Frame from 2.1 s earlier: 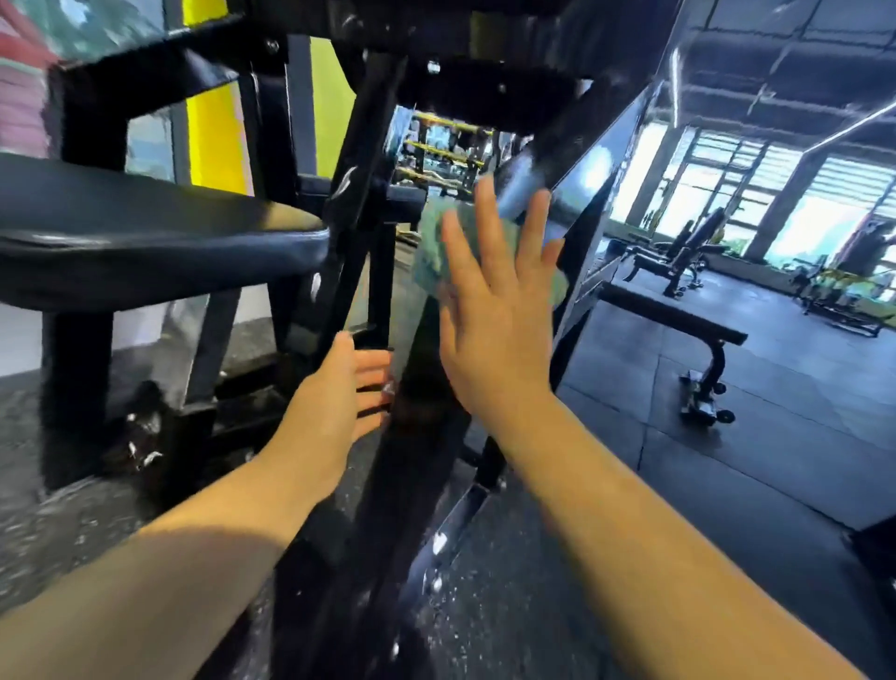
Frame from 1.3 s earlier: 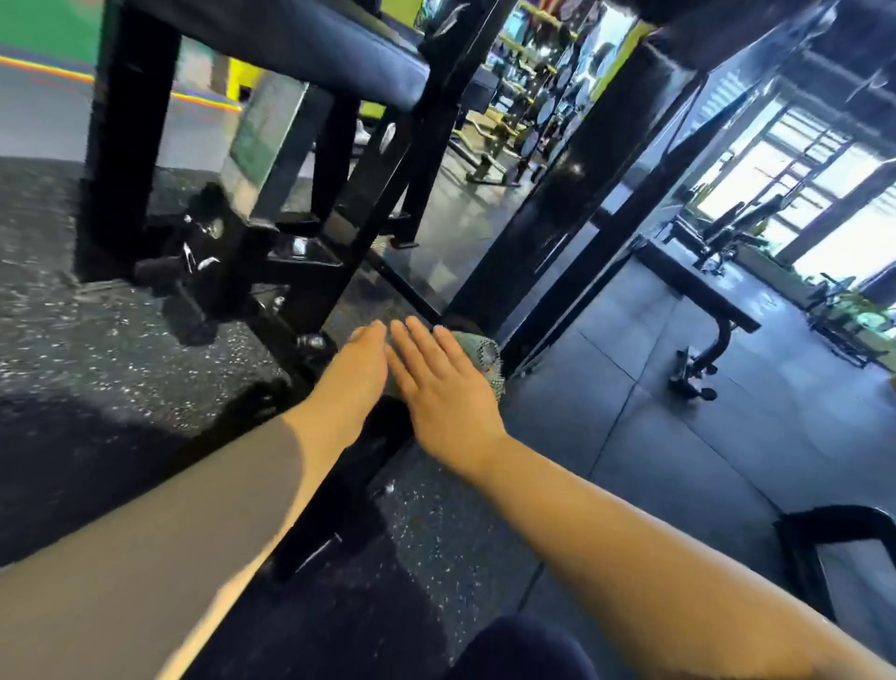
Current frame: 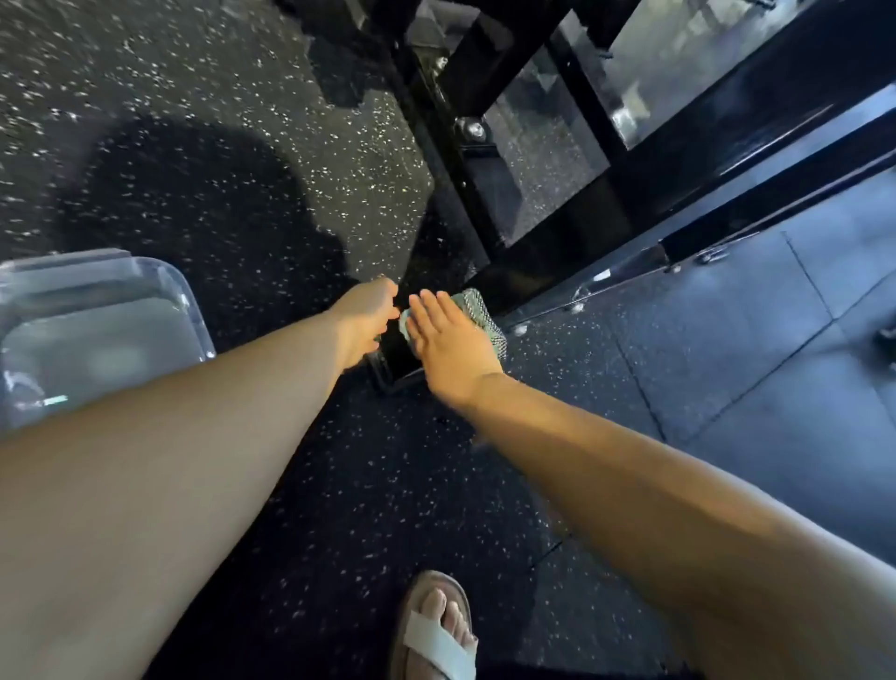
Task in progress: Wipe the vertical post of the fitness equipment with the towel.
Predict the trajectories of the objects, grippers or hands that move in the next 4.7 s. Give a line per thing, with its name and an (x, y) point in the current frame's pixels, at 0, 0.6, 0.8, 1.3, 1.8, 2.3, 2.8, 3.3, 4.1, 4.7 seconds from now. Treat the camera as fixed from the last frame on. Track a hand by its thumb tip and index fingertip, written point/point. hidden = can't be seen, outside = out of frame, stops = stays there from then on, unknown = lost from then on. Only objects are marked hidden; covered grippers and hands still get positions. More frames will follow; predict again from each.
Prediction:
green towel: (462, 322) (424, 354) (434, 336) (439, 332) (651, 160) (764, 128) hidden hidden hidden hidden
left hand: (394, 287)/(393, 291) (375, 313)/(391, 322) (373, 318)/(397, 328) (360, 306)/(372, 320) (569, 125)/(578, 154) outside unknown
right hand: (422, 348)/(403, 301) (390, 388)/(372, 348) (399, 375)/(378, 335) (399, 360)/(384, 324) (606, 175)/(602, 168) outside unknown

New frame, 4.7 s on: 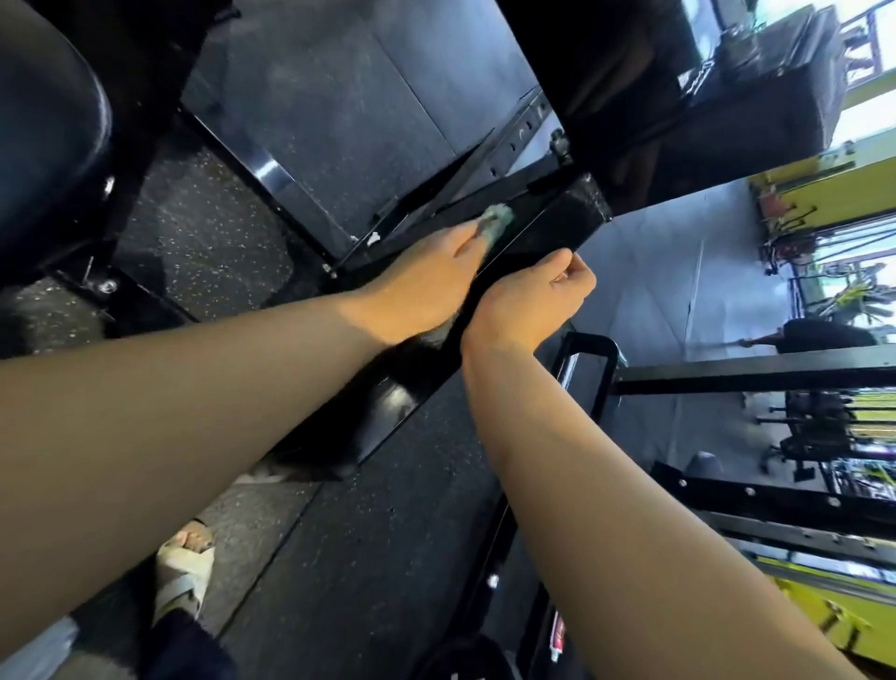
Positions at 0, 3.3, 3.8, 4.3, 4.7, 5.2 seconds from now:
green towel: (479, 245) (277, 409) (281, 417) (237, 433) (207, 434) (182, 445)
left hand: (485, 233)/(496, 224) (260, 409)/(288, 404) (265, 417)/(299, 407) (228, 429)/(258, 406) (207, 424)/(228, 410) (181, 438)/(199, 420)

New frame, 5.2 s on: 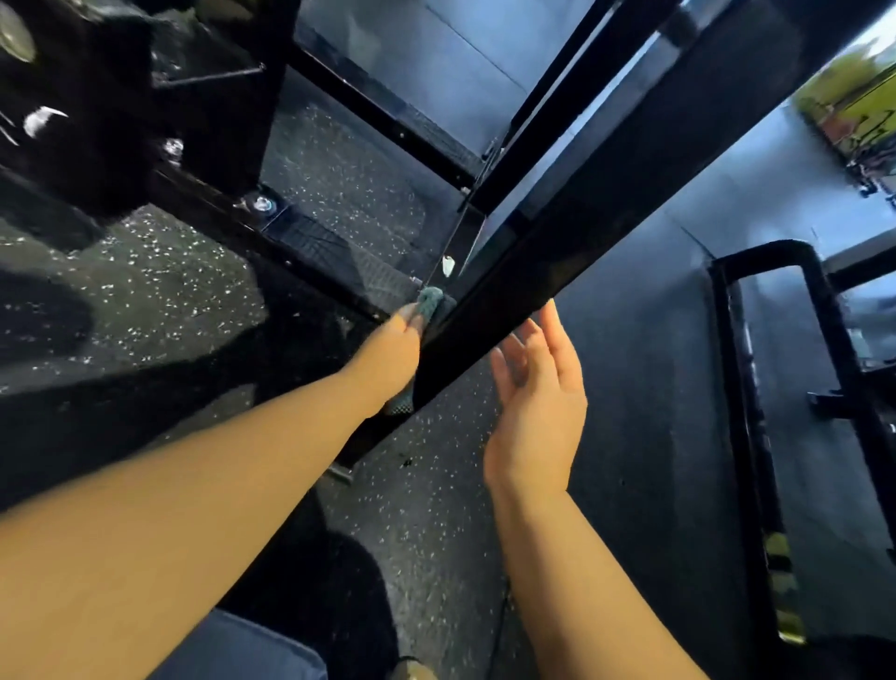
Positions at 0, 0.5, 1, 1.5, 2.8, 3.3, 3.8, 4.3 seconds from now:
green towel: (417, 336) (377, 388) (372, 389) (370, 406) (347, 444) (371, 410) (427, 332) (466, 297)
left hand: (421, 315)/(429, 299) (379, 367)/(384, 357) (374, 373)/(381, 362) (362, 384)/(372, 372) (335, 422)/(340, 414) (365, 386)/(382, 375) (419, 316)/(438, 297) (459, 297)/(474, 263)
right hand: (534, 334)/(543, 291) (489, 370)/(482, 330) (465, 396)/(464, 362) (436, 414)/(435, 380) (411, 439)/(420, 389) (410, 438)/(419, 395) (426, 408)/(415, 389) (483, 330)/(495, 317)

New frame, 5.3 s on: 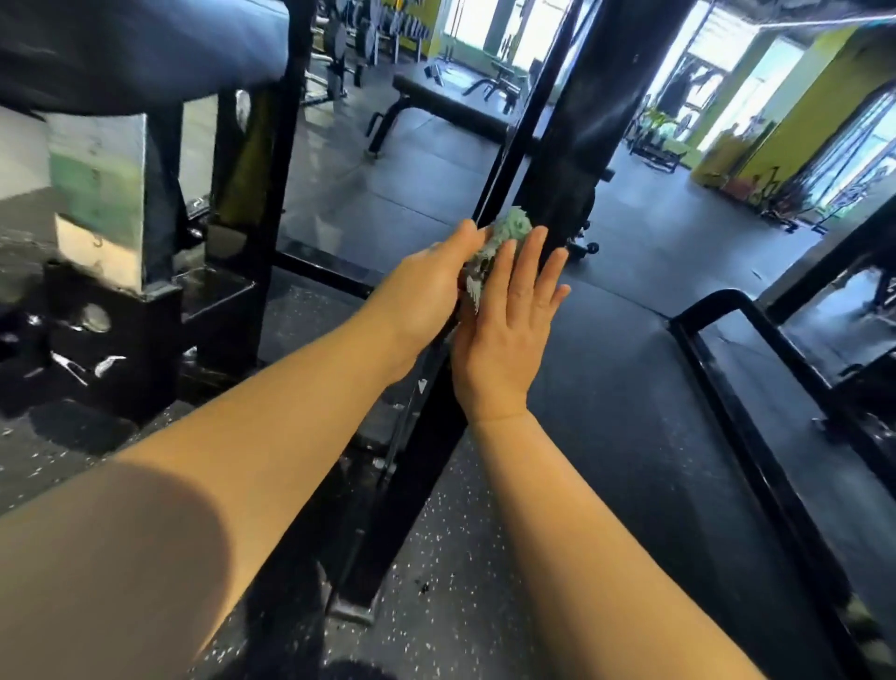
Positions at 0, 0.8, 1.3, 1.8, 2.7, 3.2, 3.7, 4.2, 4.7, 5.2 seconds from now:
green towel: (494, 252) (575, 85) outside outside outside outside outside outside outside outside
left hand: (474, 222)/(499, 229) (555, 83)/(554, 59) outside outside outside outside outside outside outside outside
right hand: (489, 291)/(531, 229) (561, 130)/(599, 52) outside outside outside outside outside outside outside outside

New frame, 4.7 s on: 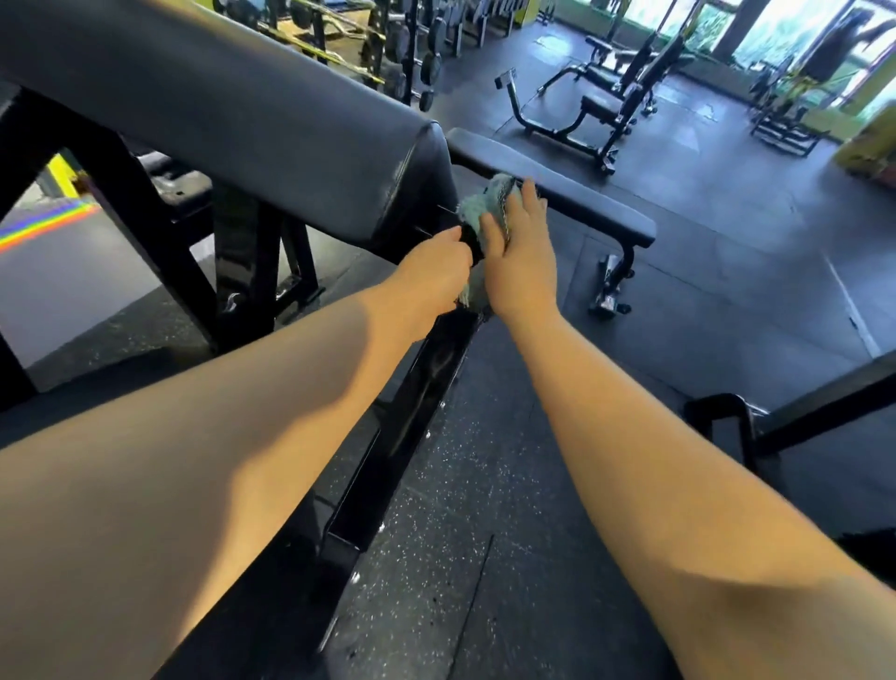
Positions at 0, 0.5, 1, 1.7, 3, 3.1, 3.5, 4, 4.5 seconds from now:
green towel: (486, 227) (495, 240) (526, 237) (478, 242) (486, 196) (457, 197) (484, 214) (453, 209) (444, 243)
left hand: (466, 254)/(486, 229) (460, 284)/(451, 254) (454, 253)/(471, 213) (437, 288)/(430, 268) (411, 245)/(409, 212) (424, 238)/(417, 199) (463, 214)/(454, 180) (447, 217)/(434, 222) (455, 271)/(472, 255)
right hand: (489, 211)/(508, 177) (490, 221)/(501, 180) (536, 200)/(518, 202) (486, 250)/(466, 212) (443, 181)/(444, 165) (425, 192)/(423, 168) (460, 199)/(454, 192) (429, 192)/(439, 185) (440, 235)/(433, 230)

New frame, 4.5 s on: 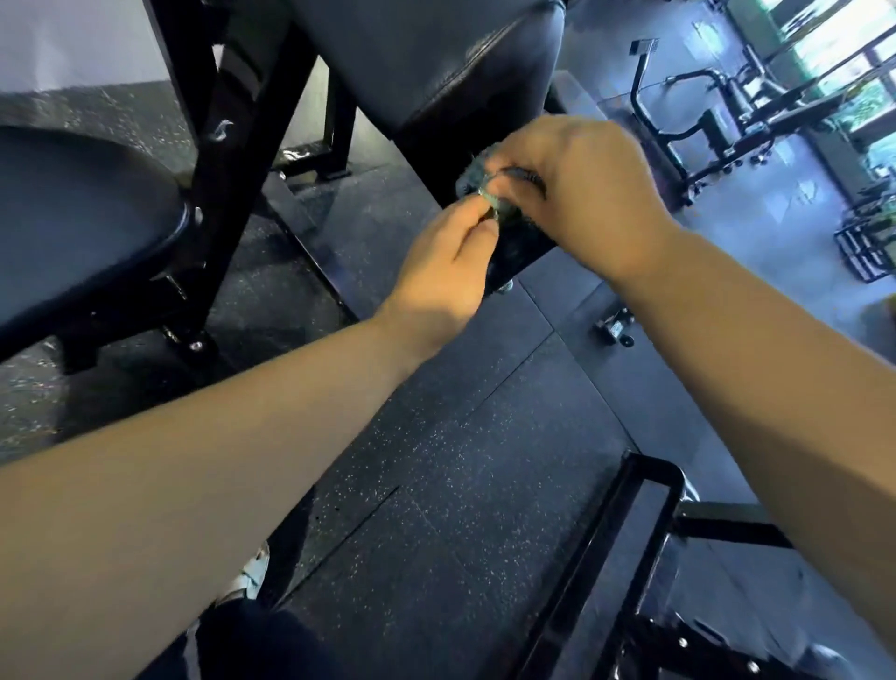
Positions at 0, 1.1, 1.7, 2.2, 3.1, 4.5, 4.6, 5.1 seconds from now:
green towel: (490, 185) (467, 243) (520, 243) (529, 262) (588, 218) (474, 308) (475, 299) (472, 291)
left hand: (486, 226)/(517, 217) (502, 264)/(478, 238) (513, 253)/(542, 266) (512, 263)/(530, 213) (524, 261)/(524, 173) (444, 401)/(441, 350) (439, 396)/(439, 351) (412, 379)/(424, 338)
right hand: (491, 171)/(485, 160) (520, 289)/(497, 245) (523, 251)/(534, 260) (570, 242)/(549, 224) (597, 220)/(587, 195) (492, 298)/(486, 288) (482, 303)/(486, 289) (494, 292)/(516, 284)

